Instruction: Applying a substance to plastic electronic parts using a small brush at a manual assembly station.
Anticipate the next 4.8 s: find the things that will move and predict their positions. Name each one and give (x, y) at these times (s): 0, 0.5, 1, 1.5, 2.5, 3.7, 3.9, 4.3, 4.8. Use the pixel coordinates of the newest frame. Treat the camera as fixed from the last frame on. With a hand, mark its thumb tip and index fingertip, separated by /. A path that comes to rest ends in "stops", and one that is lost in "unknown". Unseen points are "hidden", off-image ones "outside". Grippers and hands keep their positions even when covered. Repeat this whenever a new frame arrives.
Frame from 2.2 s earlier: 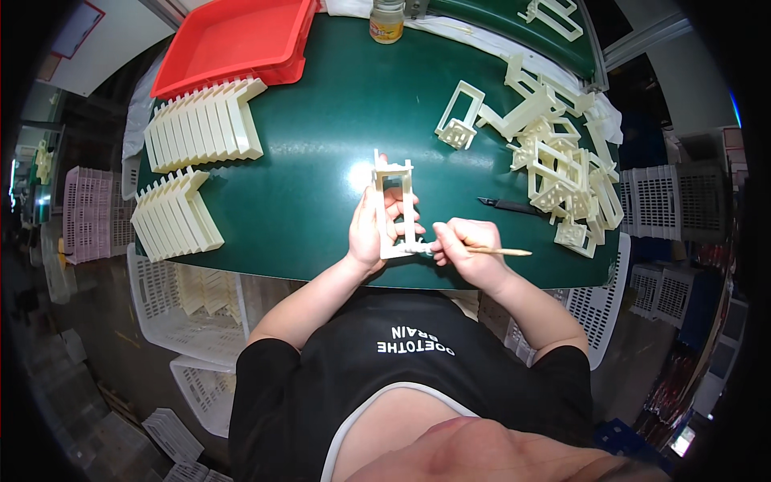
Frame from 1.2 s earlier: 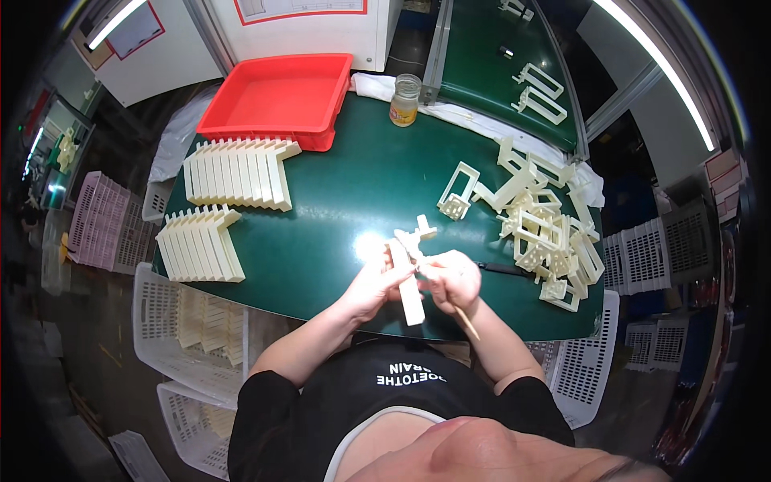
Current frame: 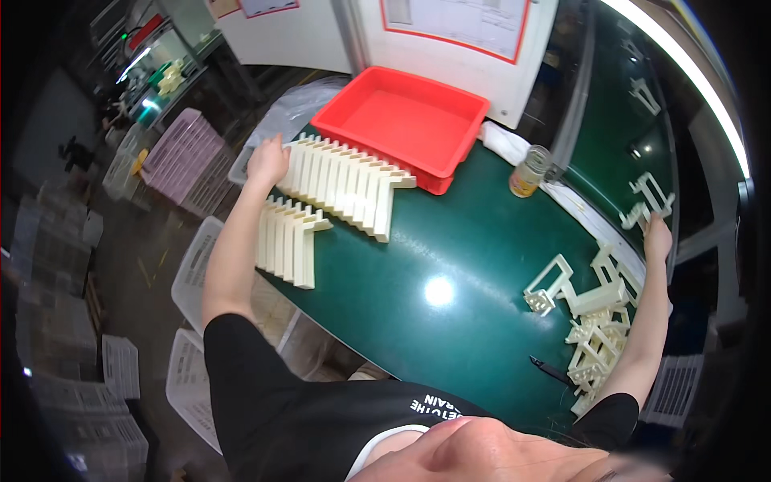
small wooden brush with white tip: (589, 275) (521, 290) (511, 374) (487, 361) (510, 373) (503, 380) (509, 380) (506, 380) (514, 372)
cream plastic frame part: (637, 217) (490, 318) (461, 324) (460, 329) (463, 340) (462, 353) (462, 354) (468, 346) (477, 332)
left hand: (285, 146)/(277, 139) (473, 307)/(503, 290) (455, 295)/(491, 313) (459, 311)/(478, 332) (468, 319)/(491, 319) (471, 329)/(497, 331) (471, 327)/(495, 328) (469, 318)/(491, 329) (480, 348)/(484, 317)
right hand: (649, 222)/(652, 217) (498, 304)/(503, 301) (514, 380)/(508, 377) (489, 343)/(480, 358) (514, 375)/(504, 368) (495, 363)/(490, 367) (497, 365)/(492, 369) (504, 359)/(495, 367) (511, 372)/(508, 369)

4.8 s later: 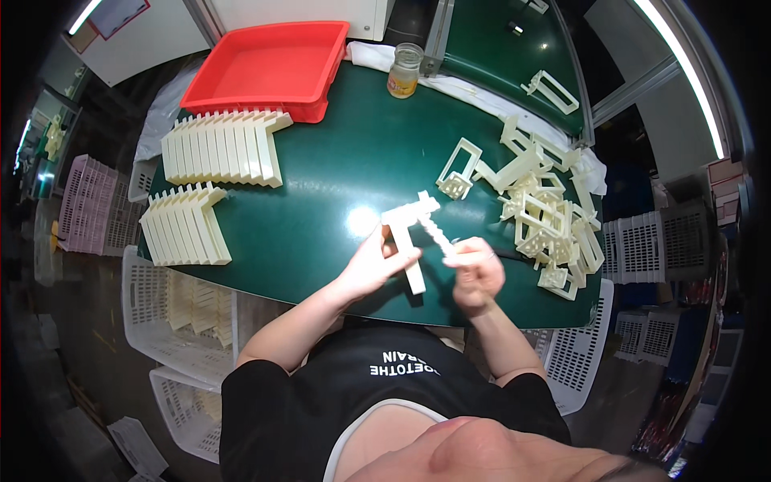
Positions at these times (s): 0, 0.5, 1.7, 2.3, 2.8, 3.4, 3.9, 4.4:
small wooden brush with white tip: (458, 263) (460, 267) (579, 124) (494, 239) (445, 261) (449, 264) (446, 266) (442, 274)
cream plastic frame part: (406, 239) (394, 244) (148, 235) stops
cream plastic frame part: (553, 93) (553, 93) (545, 118) (398, 251) (396, 240) (399, 246) stops
left hand: (414, 252)/(408, 222) (384, 252)/(385, 226) (244, 217)/(248, 182) (382, 216)/(426, 228) (384, 224)/(412, 218) (387, 233)/(413, 222) stops
right hand: (454, 262)/(450, 262) (448, 249)/(448, 260) (558, 107)/(556, 102) (511, 238)/(484, 212) (429, 244)/(427, 257) (428, 238)/(425, 251) (428, 244)/(426, 259) (429, 252)/(427, 270)

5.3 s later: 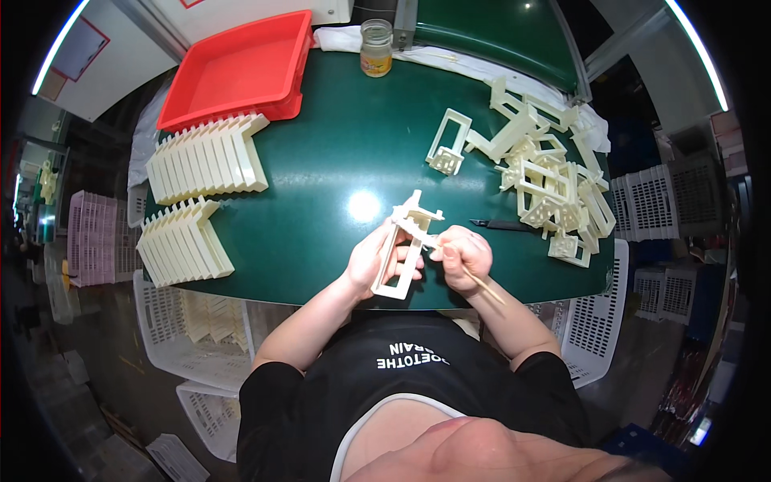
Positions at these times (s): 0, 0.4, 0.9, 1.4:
small wooden brush with white tip: (454, 261) (457, 249) (480, 232) (467, 249)
cream plastic frame part: (402, 249) (384, 225) (390, 237) (365, 245)
left hand: (389, 221)/(408, 209) (380, 210)/(376, 185) (405, 255)/(401, 222) (336, 223)/(378, 221)
right hand: (445, 248)/(441, 260) (469, 246)/(451, 255) (475, 223)/(473, 230) (467, 238)/(461, 235)

